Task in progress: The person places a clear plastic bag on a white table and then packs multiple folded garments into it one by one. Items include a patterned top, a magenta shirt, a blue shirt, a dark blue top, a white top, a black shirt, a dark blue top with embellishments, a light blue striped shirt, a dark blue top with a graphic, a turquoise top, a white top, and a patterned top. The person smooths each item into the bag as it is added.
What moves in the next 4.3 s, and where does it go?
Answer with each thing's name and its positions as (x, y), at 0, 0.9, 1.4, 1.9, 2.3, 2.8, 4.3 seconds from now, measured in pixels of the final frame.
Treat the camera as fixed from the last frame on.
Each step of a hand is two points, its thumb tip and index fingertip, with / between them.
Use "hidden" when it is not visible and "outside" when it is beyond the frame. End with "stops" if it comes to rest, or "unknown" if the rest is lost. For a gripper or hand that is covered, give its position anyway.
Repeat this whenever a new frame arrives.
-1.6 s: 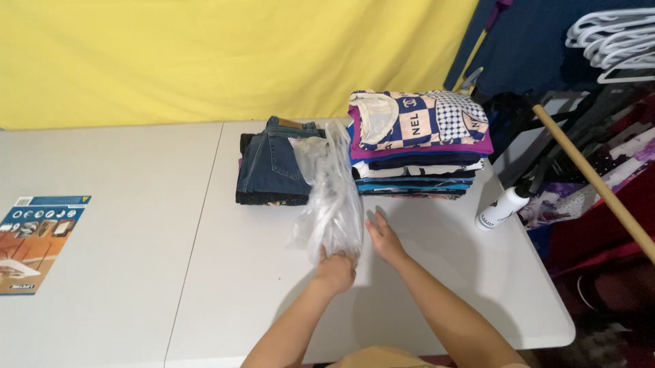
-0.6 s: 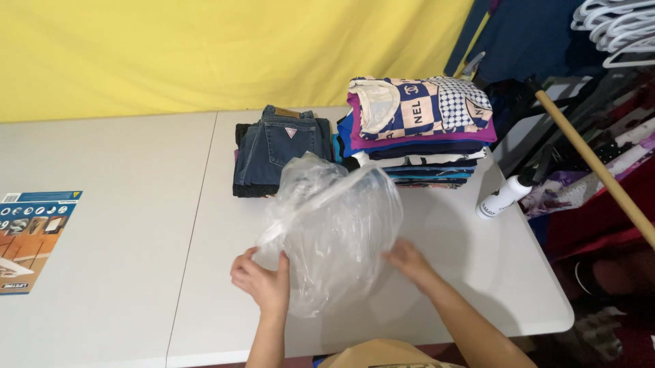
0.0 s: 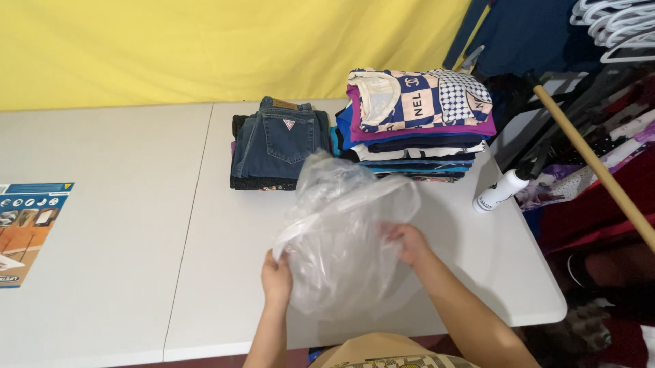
clear plastic bag: (343, 235) (361, 245) (353, 256) (367, 253) (354, 253) (361, 249) (368, 243)
left hand: (283, 257)/(283, 249) (297, 252)/(279, 239) (271, 255)/(263, 244) (277, 252)/(275, 248) (256, 245)/(251, 251) (265, 252)/(259, 230) (290, 278)/(285, 247)
right hand: (397, 237)/(383, 224) (421, 249)/(419, 227) (401, 249)/(424, 244) (447, 227)/(440, 229) (432, 278)/(434, 250) (454, 239)/(461, 236) (441, 235)/(435, 216)

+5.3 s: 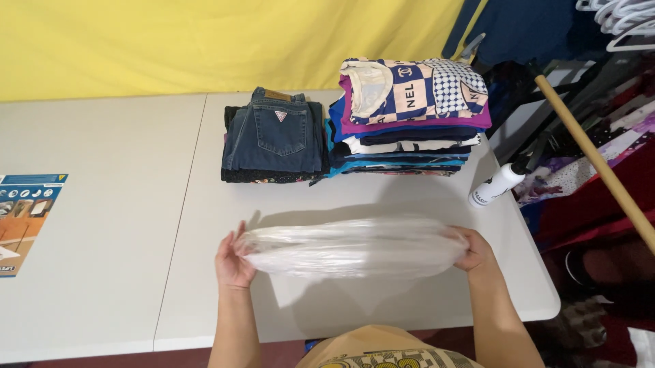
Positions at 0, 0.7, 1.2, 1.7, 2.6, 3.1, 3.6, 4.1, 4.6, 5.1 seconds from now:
clear plastic bag: (351, 248) (356, 244) (355, 244) (357, 250) (362, 239) (357, 237) (363, 244) (360, 237) (365, 229) (364, 234)
left hand: (232, 233)/(242, 218) (285, 257)/(263, 222) (321, 270)/(317, 252) (314, 261)/(314, 233) (342, 254)/(334, 214) (346, 292)/(352, 237) (350, 282)/(348, 233) (342, 276)/(331, 221) (339, 272)/(341, 223) (359, 258)/(350, 215)
right hand: (454, 229)/(445, 228) (431, 229)/(450, 208) (385, 269)/(376, 242) (386, 284)/(375, 247) (369, 272)/(366, 232) (371, 265)/(376, 223) (375, 268)/(381, 234) (362, 265)/(370, 218) (378, 249)/(383, 218) (521, 81)/(518, 82)

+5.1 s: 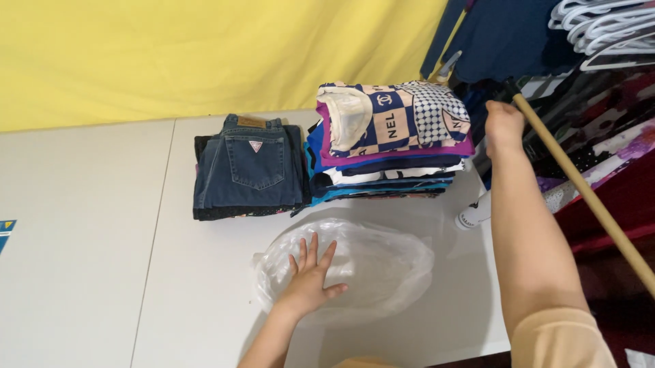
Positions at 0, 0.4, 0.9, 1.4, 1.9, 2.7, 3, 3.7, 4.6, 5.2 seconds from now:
navy and cream patterned top: (394, 119) (391, 120) (385, 123) (386, 126) (353, 222) (340, 269) (339, 271) (342, 262) (346, 273) (343, 265)
left hand: (344, 288)/(332, 243) (348, 281)/(335, 241) (351, 277)/(343, 243) (346, 258)/(343, 236) (281, 235)/(341, 224) (308, 277)/(303, 258) (309, 268)/(295, 255) (311, 259)/(287, 233) (310, 292)/(293, 256) (274, 310)/(285, 285)
right hand: (493, 102)/(490, 103) (445, 106)/(459, 117) (444, 101)/(445, 112) (435, 71)/(439, 79) (415, 166)/(417, 171) (402, 275)/(394, 261) (378, 238)/(389, 249) (387, 251)/(404, 232) (389, 269)/(400, 250) (420, 292)/(405, 283)

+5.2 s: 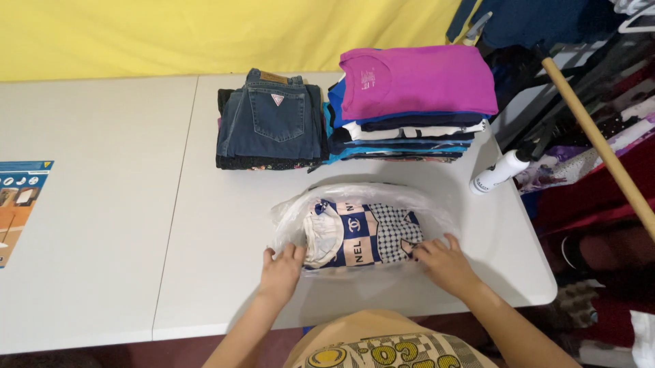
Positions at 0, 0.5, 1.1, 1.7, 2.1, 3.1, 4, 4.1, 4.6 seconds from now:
navy and cream patterned top: (360, 234) (360, 234) (363, 234) (374, 220) (367, 219) (362, 221) (354, 225) stops
left hand: (286, 271)/(298, 249) (290, 256)/(301, 252) (315, 273)/(276, 265) (322, 278)/(324, 279) (308, 262)/(303, 258) (338, 225)/(327, 204) (309, 203)/(297, 192) (312, 198)/(294, 182) (323, 220)/(316, 204)
right hand: (430, 263)/(416, 254) (440, 248)/(437, 245) (336, 278)/(317, 245) (335, 245)/(335, 224) (332, 261)/(321, 232) (385, 201)/(392, 192) (357, 226)/(357, 205) (355, 230)/(355, 209) (377, 195)/(378, 202)

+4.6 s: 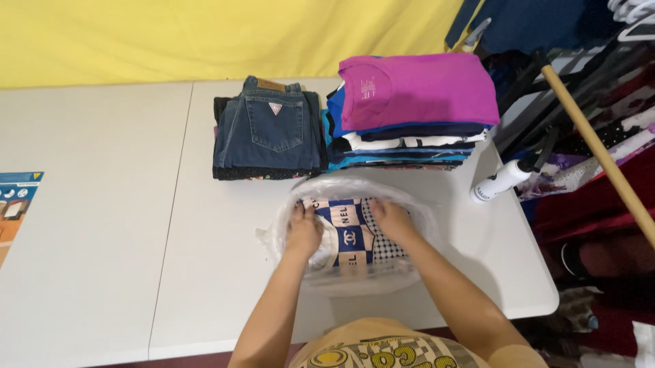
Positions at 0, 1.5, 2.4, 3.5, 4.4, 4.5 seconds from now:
magenta shirt: (419, 92) (413, 81) (367, 216) (358, 227) (355, 237) (355, 237)
left hand: (319, 225)/(312, 209) (345, 211)/(338, 191) (308, 235)/(302, 218) (309, 221)/(286, 199) (289, 286)/(289, 253) (282, 279)/(290, 256)
right hand: (373, 200)/(374, 207) (489, 38)/(472, 28) (433, 205)/(424, 173) (408, 210)/(430, 183) (402, 262)/(413, 269) (404, 263)/(417, 271)

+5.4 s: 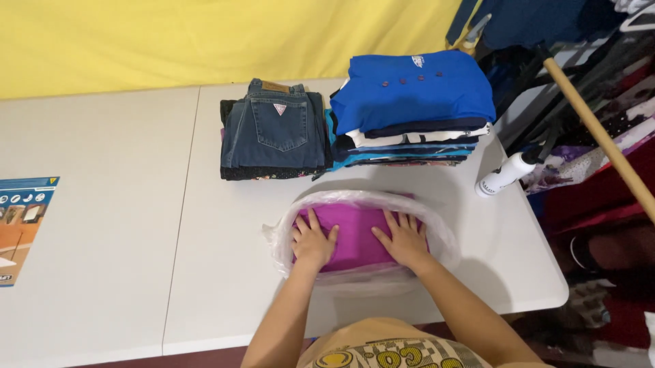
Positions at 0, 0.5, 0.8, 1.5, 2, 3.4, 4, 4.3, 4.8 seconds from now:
magenta shirt: (358, 236) (365, 228) (373, 230) (373, 230) (373, 230) hidden hidden hidden hidden
blue buttoned shirt: (413, 92) (413, 92) (412, 91) (419, 54) (384, 134) (356, 236) (354, 234) (355, 237) (359, 239)
left hand: (336, 226)/(309, 211) (336, 230)/(316, 215) (339, 237)/(322, 222) (348, 236)/(346, 221) (317, 207)/(368, 203) (295, 209)/(287, 210) (305, 210)/(286, 220) (301, 239)/(287, 231) (306, 232)/(289, 227)
right hand: (374, 229)/(385, 211) (443, 133)/(445, 132) (488, 93)/(493, 106) (489, 35)/(474, 28) (440, 91)/(421, 85) (417, 191)/(438, 182) (398, 234)/(405, 204) (413, 243)/(424, 235) (387, 252)/(388, 251)

